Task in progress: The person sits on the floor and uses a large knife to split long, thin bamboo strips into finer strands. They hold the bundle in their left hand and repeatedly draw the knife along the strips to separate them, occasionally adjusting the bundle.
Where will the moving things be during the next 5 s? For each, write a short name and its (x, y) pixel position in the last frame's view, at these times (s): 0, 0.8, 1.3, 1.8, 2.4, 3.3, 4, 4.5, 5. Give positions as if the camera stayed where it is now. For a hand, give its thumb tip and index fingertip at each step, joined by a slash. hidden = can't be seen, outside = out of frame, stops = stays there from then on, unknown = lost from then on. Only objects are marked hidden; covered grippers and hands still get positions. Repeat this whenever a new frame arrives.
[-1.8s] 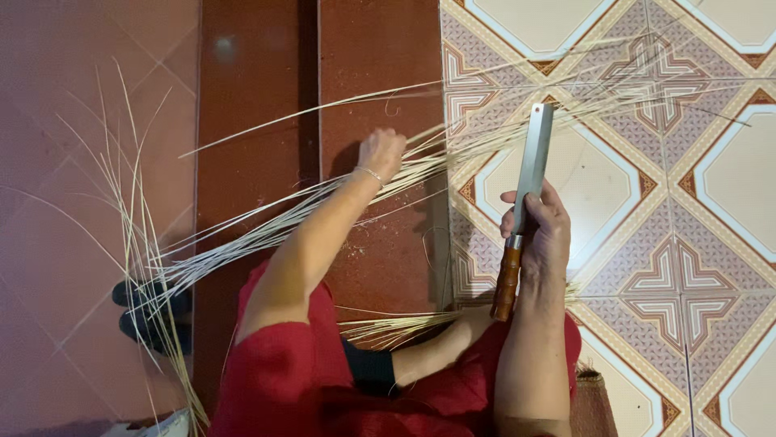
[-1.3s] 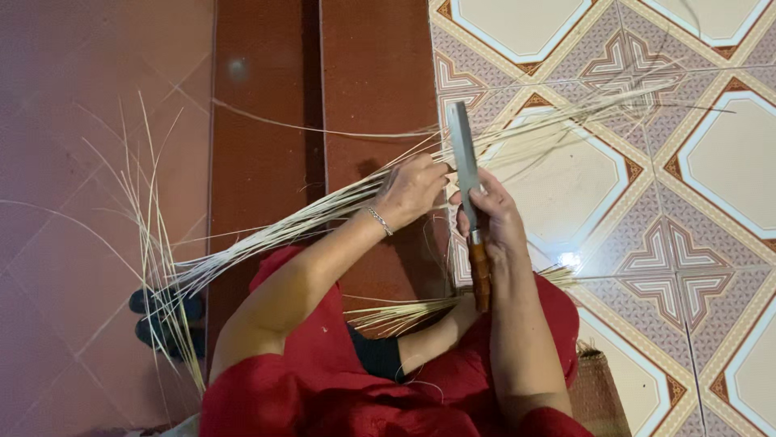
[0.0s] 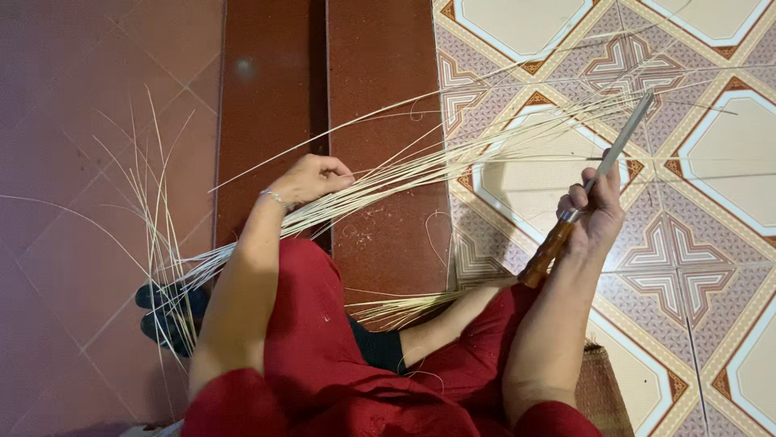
large knife with wooden handle: (588, 189) (479, 208) (478, 207) (482, 200) (502, 212) (449, 209) (452, 208) (467, 209) (437, 216)
thin bamboo strip: (497, 160) (324, 74) (269, 107) (253, 106) (445, 82) (589, 133) (559, 157) (504, 174) (472, 178)
left hand: (354, 182)/(353, 184) (328, 115)/(337, 113) (334, 137)/(335, 134) (363, 149)/(364, 141) (399, 177)/(419, 143) (404, 186)/(402, 185) (400, 188)/(402, 186) (387, 195)/(384, 195) (405, 197)/(404, 197)
right hand: (603, 174)/(612, 154) (463, 194)/(477, 167) (471, 189)/(464, 177) (503, 173)/(467, 170) (507, 189)/(505, 192) (443, 197)/(443, 178) (446, 195)/(450, 184) (465, 193)/(469, 184) (433, 204)/(437, 193)

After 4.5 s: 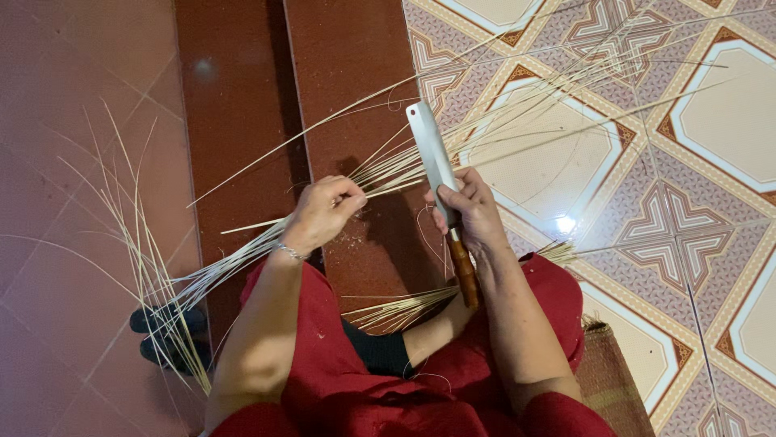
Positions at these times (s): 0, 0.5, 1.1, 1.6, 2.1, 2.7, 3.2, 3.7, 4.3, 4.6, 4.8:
large knife with wooden handle: (446, 204) (415, 214) (437, 206) (444, 202) (418, 215) (446, 201) (415, 216) (456, 200) (454, 204) (423, 213) (412, 220)
thin bamboo strip: (479, 164) (448, 171) (450, 169) (403, 184) (390, 186) (345, 197) (374, 199) (335, 201) (330, 200) (328, 210) (334, 212)
left hand: (362, 199)/(360, 199) (382, 198)/(380, 198) (356, 199)/(356, 195) (356, 199)/(355, 200) (381, 200)/(379, 198) (335, 196)/(332, 195) (371, 204)/(372, 203) (344, 201)/(342, 200) (347, 197)/(346, 198) (366, 201)/(364, 203) (382, 205)/(385, 201)
right hand: (441, 187)/(445, 177) (409, 203)/(413, 191) (431, 192)/(438, 179) (441, 187)/(446, 176) (411, 204)/(418, 193) (443, 186)/(450, 173) (410, 203)/(414, 191) (451, 185)/(461, 174) (450, 187)/(453, 170) (418, 202)/(421, 185) (404, 210)/(408, 197)

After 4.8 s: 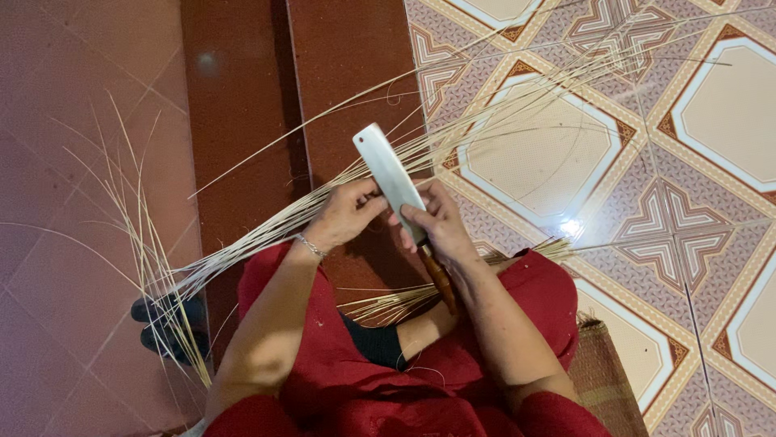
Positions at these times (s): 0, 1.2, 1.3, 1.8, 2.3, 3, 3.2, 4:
large knife with wooden handle: (412, 217) (450, 203) (461, 201) (485, 190) (428, 211) (461, 198) (475, 191) (465, 199)
thin bamboo strip: (333, 209) (300, 222) (294, 217) (295, 215) (293, 236) (292, 228) (297, 226) (289, 227)
left hand: (382, 202)/(385, 198) (361, 203)/(360, 203) (355, 202)/(356, 203) (359, 187)/(363, 187) (388, 204)/(390, 204) (373, 202)/(376, 204) (373, 199)/(374, 199) (366, 189)/(366, 186)
right hand: (404, 206)/(408, 193) (447, 187)/(450, 177) (457, 183)/(460, 176) (478, 175)/(479, 154) (428, 200)/(431, 192) (459, 184)/(453, 172) (472, 178)/(466, 159) (465, 180)/(457, 176)

